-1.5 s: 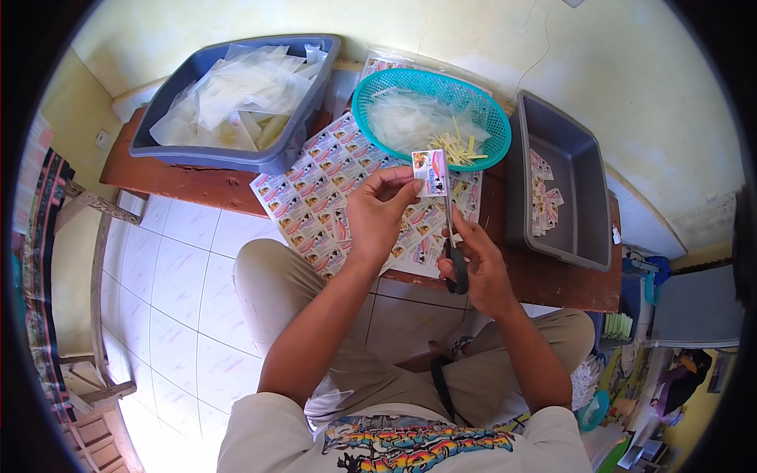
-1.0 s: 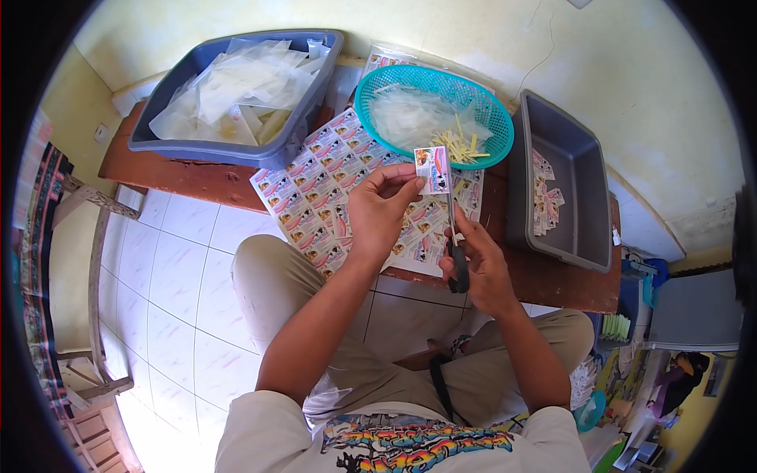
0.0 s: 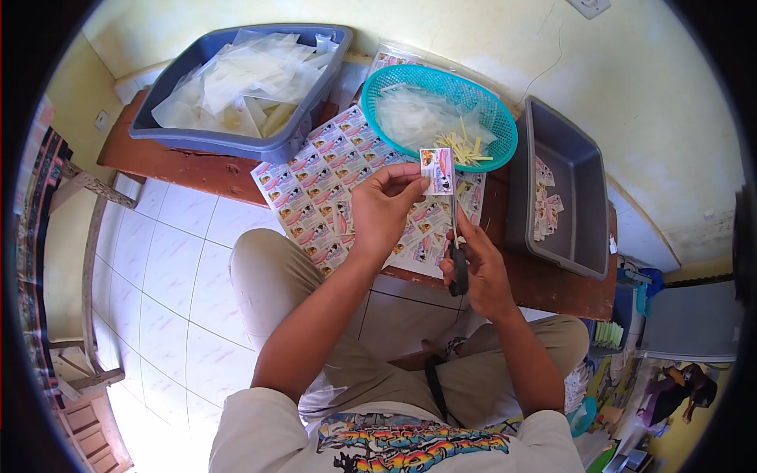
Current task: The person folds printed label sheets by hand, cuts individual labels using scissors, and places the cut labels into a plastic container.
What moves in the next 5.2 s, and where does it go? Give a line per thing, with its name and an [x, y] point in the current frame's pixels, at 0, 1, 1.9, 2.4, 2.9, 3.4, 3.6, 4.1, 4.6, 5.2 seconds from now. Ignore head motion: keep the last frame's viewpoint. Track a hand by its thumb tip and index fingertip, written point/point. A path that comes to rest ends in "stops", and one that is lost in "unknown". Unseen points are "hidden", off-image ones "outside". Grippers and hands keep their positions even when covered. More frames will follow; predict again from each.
right hand: [437, 265]/[456, 208] [439, 264]/[458, 207] [441, 266]/[460, 207] [445, 258]/[464, 204] [444, 259]/[465, 205] [443, 259]/[464, 205] [443, 259]/[464, 204] [449, 257]/[468, 205] [448, 280]/[457, 230] [461, 271]/[456, 233]

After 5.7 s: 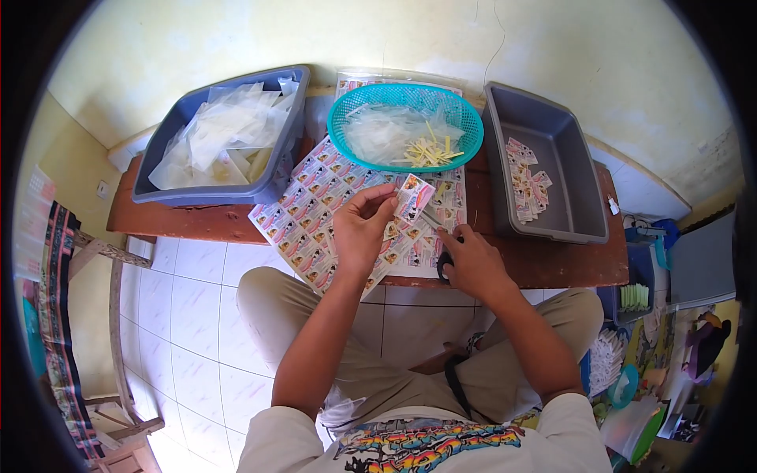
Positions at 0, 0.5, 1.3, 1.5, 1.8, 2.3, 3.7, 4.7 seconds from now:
folded printed label strip: [413, 197] [424, 211] [424, 200] [426, 203] [425, 203] [420, 204] [416, 218] [413, 200]
left hand: [394, 200]/[391, 187] [406, 206]/[409, 191] [422, 216]/[421, 181] [423, 219]/[425, 185] [419, 219]/[419, 185] [415, 221]/[414, 187] [413, 234]/[413, 207] [411, 217]/[407, 189]
right hand: [451, 265]/[444, 229] [447, 211]/[442, 191] [446, 199]/[446, 182] [444, 200]/[445, 184] [450, 200]/[450, 184] [457, 202]/[457, 189] [457, 265]/[459, 225] [447, 283]/[450, 221]

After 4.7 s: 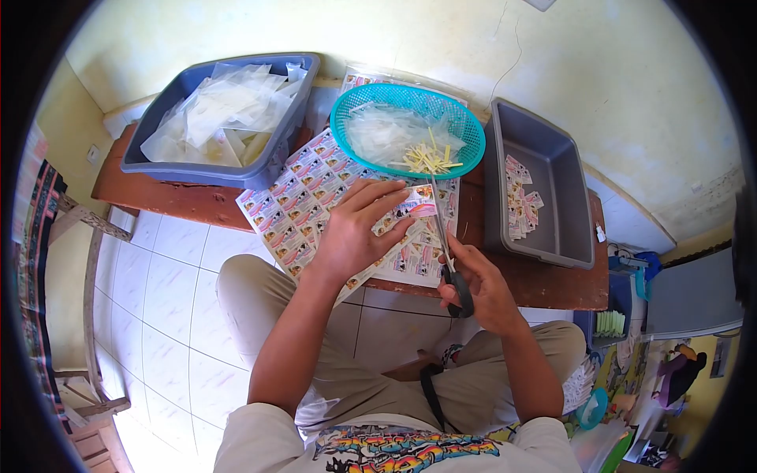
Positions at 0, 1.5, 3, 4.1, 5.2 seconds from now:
right hand: [436, 292]/[445, 231] [433, 285]/[443, 228] [434, 289]/[443, 231] [433, 287]/[443, 229] [443, 275]/[441, 237]

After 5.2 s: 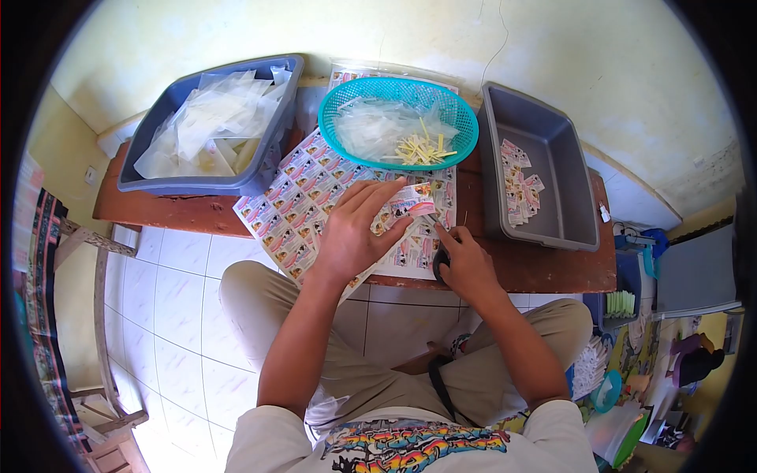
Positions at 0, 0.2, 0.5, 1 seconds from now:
right hand: [444, 267]/[439, 229] [445, 265]/[438, 228] [438, 269]/[436, 229] [446, 230]/[445, 207]

